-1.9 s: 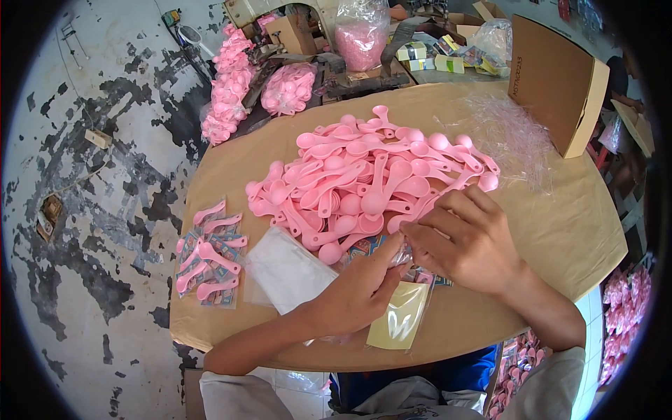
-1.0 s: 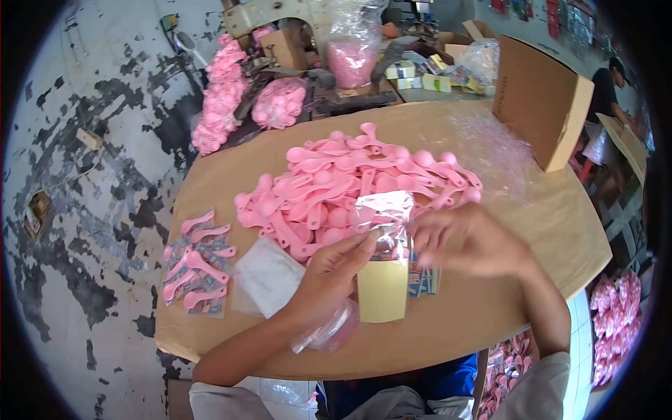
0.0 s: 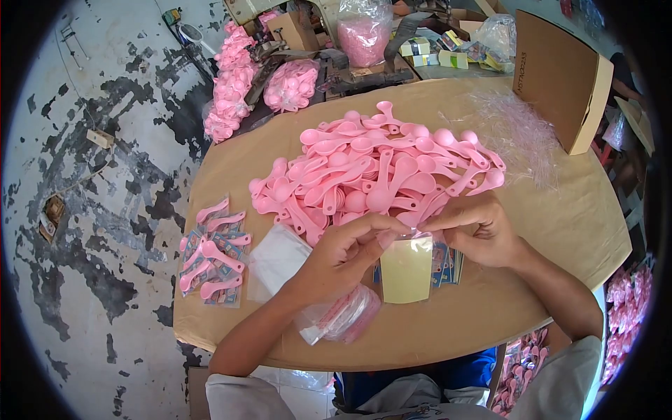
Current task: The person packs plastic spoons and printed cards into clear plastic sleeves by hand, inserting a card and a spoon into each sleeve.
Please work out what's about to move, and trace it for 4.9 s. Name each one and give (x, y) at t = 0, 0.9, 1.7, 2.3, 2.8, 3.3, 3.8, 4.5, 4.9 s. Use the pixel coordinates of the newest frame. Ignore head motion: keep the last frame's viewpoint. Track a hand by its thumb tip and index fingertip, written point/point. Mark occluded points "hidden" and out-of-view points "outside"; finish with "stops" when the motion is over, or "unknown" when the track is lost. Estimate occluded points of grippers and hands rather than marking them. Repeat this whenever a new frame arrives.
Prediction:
clear sleeve packed with card and pink spoon: (406, 262) (409, 268) (229, 224) stops
clear plastic sleeve: hidden hidden (293, 297) (318, 220) (321, 220) (300, 219) (334, 223) (311, 233) (311, 229)
blue printed card with yellow back: hidden hidden hidden hidden (406, 241) (378, 211) (351, 225) (289, 237) (290, 233)
left hand: (391, 243)/(404, 234) (395, 274)/(375, 254) (300, 281)/(291, 265) (351, 234)/(367, 223) (334, 210)/(346, 195) (317, 209)/(329, 193) (354, 233)/(364, 216) (339, 252)/(330, 201) (329, 251)/(324, 192)
right hand: (447, 234)/(423, 227) (448, 247)/(434, 256) (348, 266)/(354, 261) (388, 263)/(378, 252) (425, 238)/(434, 228) (391, 223)/(386, 218) (370, 246)/(363, 240) (445, 207)/(434, 199) (458, 168)/(464, 159)

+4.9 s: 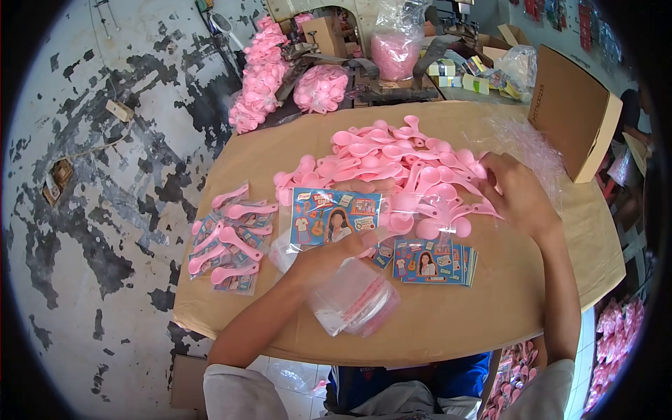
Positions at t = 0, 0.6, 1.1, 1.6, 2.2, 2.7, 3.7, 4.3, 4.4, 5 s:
clear plastic sleeve: (357, 217) (376, 223) (443, 254) (424, 284) (423, 317) (424, 306) (417, 263) (415, 261) (414, 268) (405, 284)
blue printed card with yellow back: (336, 218) (354, 225) (423, 260) (430, 308) (422, 335) (426, 323) (418, 286) (415, 278) (414, 281) (404, 292)
pink plastic spoon: (487, 178) (402, 223) (454, 240) (415, 294) (411, 313) (414, 301) (406, 262) (400, 252) (400, 253) (397, 257)
left hand: (375, 237)/(370, 186) (368, 220)/(380, 197) (423, 275)/(418, 206) (402, 247)/(415, 224) (407, 272)/(419, 253) (409, 258)/(423, 244) (397, 234)/(413, 225) (393, 229)/(403, 221) (394, 229)/(403, 220) (379, 244)/(390, 248)
right hand: (481, 181)/(486, 174) (444, 225)/(418, 213) (454, 230)/(462, 239) (440, 236)/(436, 203) (434, 246)/(443, 238) (425, 252)/(428, 238) (433, 251)/(420, 237) (431, 235)/(419, 225) (431, 231)/(419, 222) (453, 255)/(438, 256)

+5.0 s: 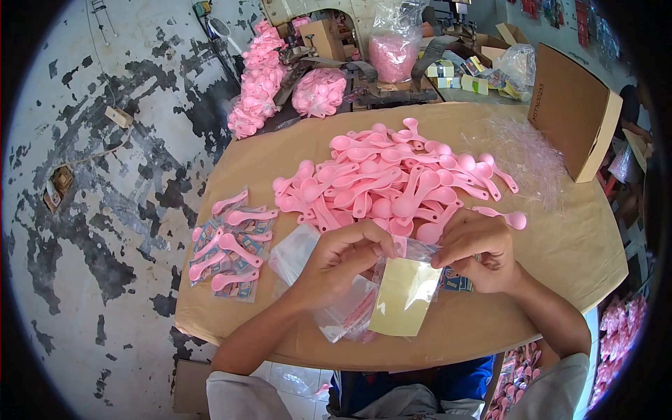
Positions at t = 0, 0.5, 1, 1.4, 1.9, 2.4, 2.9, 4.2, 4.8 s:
clear plastic sleeve: (405, 289) (406, 290) (235, 189) (240, 218) stops
blue printed card with yellow back: (404, 297) (405, 299) (231, 192) (238, 216) stops
pink plastic spoon: (397, 262) (398, 261) (231, 190) (238, 220) stops
clear plastic sleeve: hidden hidden (324, 281) (327, 269) (359, 248) (331, 225) (337, 220) (378, 271) (338, 228)
blue printed card with yellow back: hidden hidden hidden hidden (415, 275) (406, 268) (413, 224) (361, 269) (316, 228)
left hand: (378, 252)/(388, 255) (392, 267)/(390, 256) (239, 189)/(233, 174) (368, 321)/(348, 312) (396, 271)/(409, 263) (327, 211)/(352, 177) (353, 217)/(355, 191) (411, 303)/(409, 231) (363, 242)/(348, 197)
right hand: (453, 261)/(437, 263) (454, 256)/(438, 263) (379, 272)/(385, 264) (381, 274)/(382, 272) (422, 242)/(419, 230) (420, 274)/(426, 244) (425, 232)/(420, 235) (399, 269)/(400, 275) (498, 190)/(501, 189)

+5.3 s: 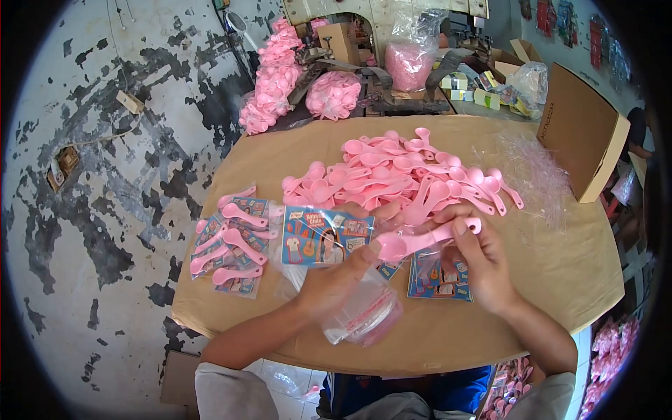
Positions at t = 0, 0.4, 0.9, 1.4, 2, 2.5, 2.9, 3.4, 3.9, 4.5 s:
clear plastic sleeve: (352, 237) (356, 244) (364, 254) (476, 250) (447, 283) (433, 301) (428, 321) (436, 284) (421, 264) (425, 277)
blue printed card with yellow back: (328, 237) (331, 245) (341, 253) (455, 260) (445, 313) (435, 323) (427, 338) (436, 307) (421, 288) (425, 283)
pink plastic spoon: (425, 238) (433, 232) (415, 268) (507, 245) (455, 283) (451, 299) (445, 308) (451, 280) (437, 267) (435, 258)
left hand: (373, 245)/(368, 205) (391, 255)/(381, 214) (396, 269)/(400, 225) (369, 204)/(358, 166) (453, 323)/(465, 272) (422, 268)/(430, 256) (428, 280)/(432, 277) (431, 250)/(439, 242) (415, 237)/(428, 234) (420, 250)/(430, 243)
right hand: (456, 220)/(438, 224) (470, 218)/(455, 208) (420, 280)/(419, 253) (526, 232)/(518, 224) (474, 249)/(473, 207) (461, 247)/(462, 230) (448, 268)/(451, 256) (543, 173)/(539, 169) (445, 259)/(441, 246) (453, 247)/(441, 236)

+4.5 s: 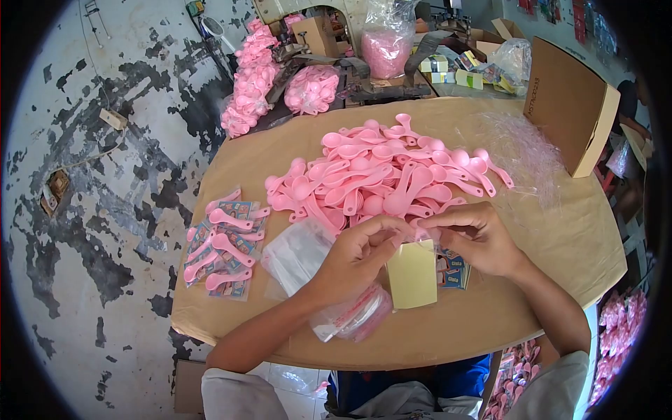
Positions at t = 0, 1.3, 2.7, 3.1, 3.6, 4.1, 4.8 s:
clear plastic sleeve: (412, 268) (412, 279) (257, 197) stops
blue printed card with yellow back: (412, 274) (412, 285) (253, 199) stops
pink plastic spoon: (421, 247) hidden (258, 193) stops
clear plastic sleeve: hidden hidden (329, 241) (362, 230) (368, 220) (345, 214) (330, 207)
blue printed card with yellow back: hidden hidden hidden (432, 265) (432, 265) (431, 262) (413, 213)
left hand: (401, 241)/(412, 233) (390, 269)/(385, 262) (344, 303)/(343, 299) (357, 295)/(353, 291) (398, 274)/(402, 258) (365, 213)/(381, 211) (354, 210)/(368, 206)
right hand: (437, 235)/(423, 224) (447, 261)/(431, 258) (390, 258)/(387, 257) (418, 230)/(419, 235) (435, 214)/(426, 200) (450, 252)/(449, 241) (427, 216)/(422, 212)

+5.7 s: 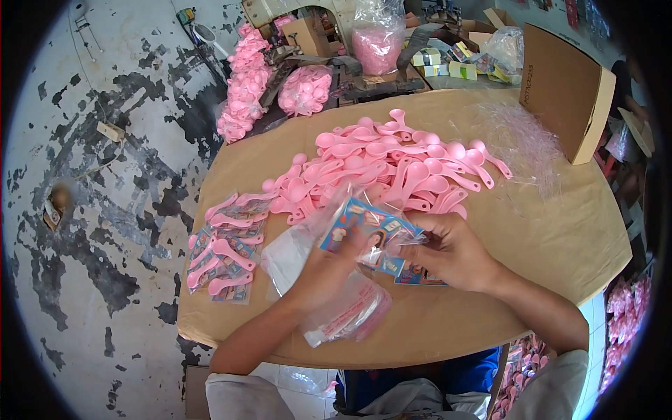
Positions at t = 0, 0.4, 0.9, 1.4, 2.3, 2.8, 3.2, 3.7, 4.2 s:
clear plastic sleeve: (357, 226) (358, 230) (348, 232) (345, 257) (317, 214) (338, 228) (415, 239) (422, 272) (428, 293)
blue printed card with yellow back: (373, 235) (377, 237) (365, 236) (340, 257) (295, 218) (318, 230) (388, 261) (430, 306) (431, 311)
pink plastic spoon: (478, 166) (478, 166) (478, 166) (478, 166) (476, 134) (362, 233) (424, 234) (419, 281) (426, 286)
left hand: (369, 230)/(374, 196) (348, 225)/(371, 204) (317, 214)/(353, 184) (382, 272)/(371, 236) (338, 220)/(315, 185) (345, 232)/(351, 194) (390, 255)/(369, 183) (409, 271)/(418, 254) (393, 265)/(399, 232)
right hand: (402, 249)/(383, 232) (395, 242)/(379, 233) (398, 235)/(385, 228) (395, 260)/(388, 247) (496, 151)/(494, 147) (405, 249)/(395, 228) (453, 210)/(451, 216) (433, 235)/(427, 200) (421, 248)/(417, 230)

